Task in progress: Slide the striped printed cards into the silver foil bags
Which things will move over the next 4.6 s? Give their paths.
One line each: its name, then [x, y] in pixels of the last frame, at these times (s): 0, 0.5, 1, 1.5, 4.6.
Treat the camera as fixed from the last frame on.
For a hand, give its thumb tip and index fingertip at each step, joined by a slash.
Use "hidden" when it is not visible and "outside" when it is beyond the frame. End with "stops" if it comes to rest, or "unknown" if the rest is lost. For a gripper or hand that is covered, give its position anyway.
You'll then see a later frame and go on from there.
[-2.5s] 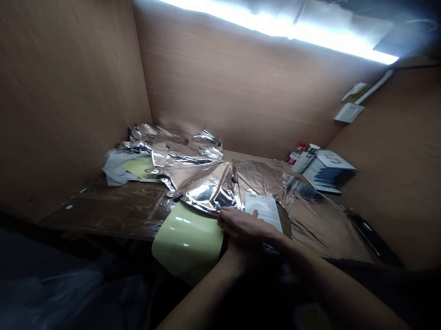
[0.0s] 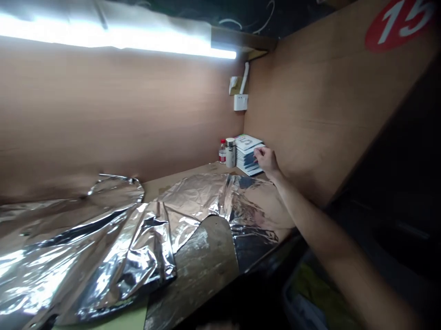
silver foil balloon: [217, 200] [219, 193] [244, 206] [247, 202] [193, 199]
left hand: [253, 301]/[263, 271] [258, 229]/[255, 213] [290, 327]/[309, 325] unknown
right hand: [255, 150]/[253, 153] [309, 247]/[302, 244] [329, 269]/[324, 256] [336, 252]/[323, 255] [217, 181]/[221, 181]

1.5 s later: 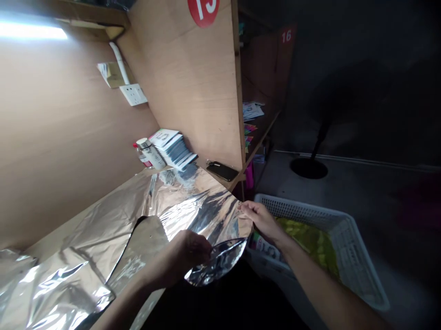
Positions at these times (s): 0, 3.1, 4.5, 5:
silver foil balloon: [165, 204] [124, 225] [44, 320] outside
right hand: [241, 206]/[238, 211] [143, 193]/[150, 190] [8, 290]/[25, 275] outside

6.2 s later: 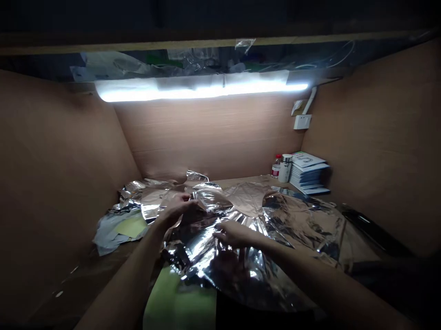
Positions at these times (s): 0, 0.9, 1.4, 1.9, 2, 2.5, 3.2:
silver foil balloon: [241, 247] [282, 252] [269, 244] [271, 251] [277, 254] [272, 250] [308, 243]
left hand: [203, 203]/[200, 206] [286, 241]/[273, 219] unknown
right hand: [217, 231]/[219, 230] [287, 197]/[290, 207] [308, 195]/[310, 209] [286, 209]/[289, 195] [280, 210]/[282, 198] [271, 283]/[265, 231] unknown

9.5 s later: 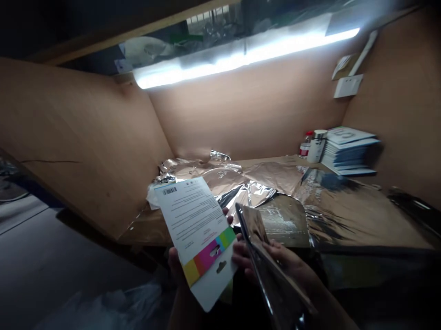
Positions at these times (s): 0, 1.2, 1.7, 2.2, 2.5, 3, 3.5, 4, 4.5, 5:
white printed card sleeve with rainbow stripe: hidden [227, 212] [244, 211] [257, 206] [261, 208] [282, 217] [285, 227] [280, 217] [281, 215] [281, 213]
silver foil balloon: [269, 266] [265, 271] [274, 235] [273, 230] [270, 234] hidden hidden hidden hidden hidden
right hand: [261, 240]/[247, 239] [264, 240]/[261, 248] [277, 257]/[263, 241] [278, 245]/[268, 231] [280, 244]/[268, 229] [270, 261]/[281, 244] [298, 277]/[291, 252] [300, 251]/[296, 244] [295, 236]/[299, 236] [290, 249]/[284, 232]

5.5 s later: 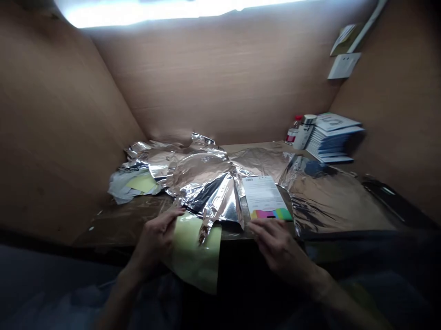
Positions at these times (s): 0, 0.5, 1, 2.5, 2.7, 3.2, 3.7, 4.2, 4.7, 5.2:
white printed card sleeve with rainbow stripe: [265, 199] [265, 199] [265, 199] [261, 196] [265, 199] [366, 114] [344, 118] stops
silver foil balloon: [286, 171] [286, 171] [286, 171] [286, 171] [286, 171] [286, 171] [281, 165] [288, 170] [307, 196] [309, 191]
left hand: [183, 219]/[191, 213] [196, 242]/[198, 225] [196, 243]/[199, 225] [267, 231]/[266, 208] [253, 216]/[258, 204] unknown
right hand: [261, 238]/[247, 225] [223, 233]/[215, 235] [216, 231]/[215, 233] [275, 204]/[284, 210] [300, 204]/[300, 203] [374, 119]/[367, 125] [369, 140]/[361, 144] [405, 274]/[409, 273] [429, 256]/[424, 277] outside

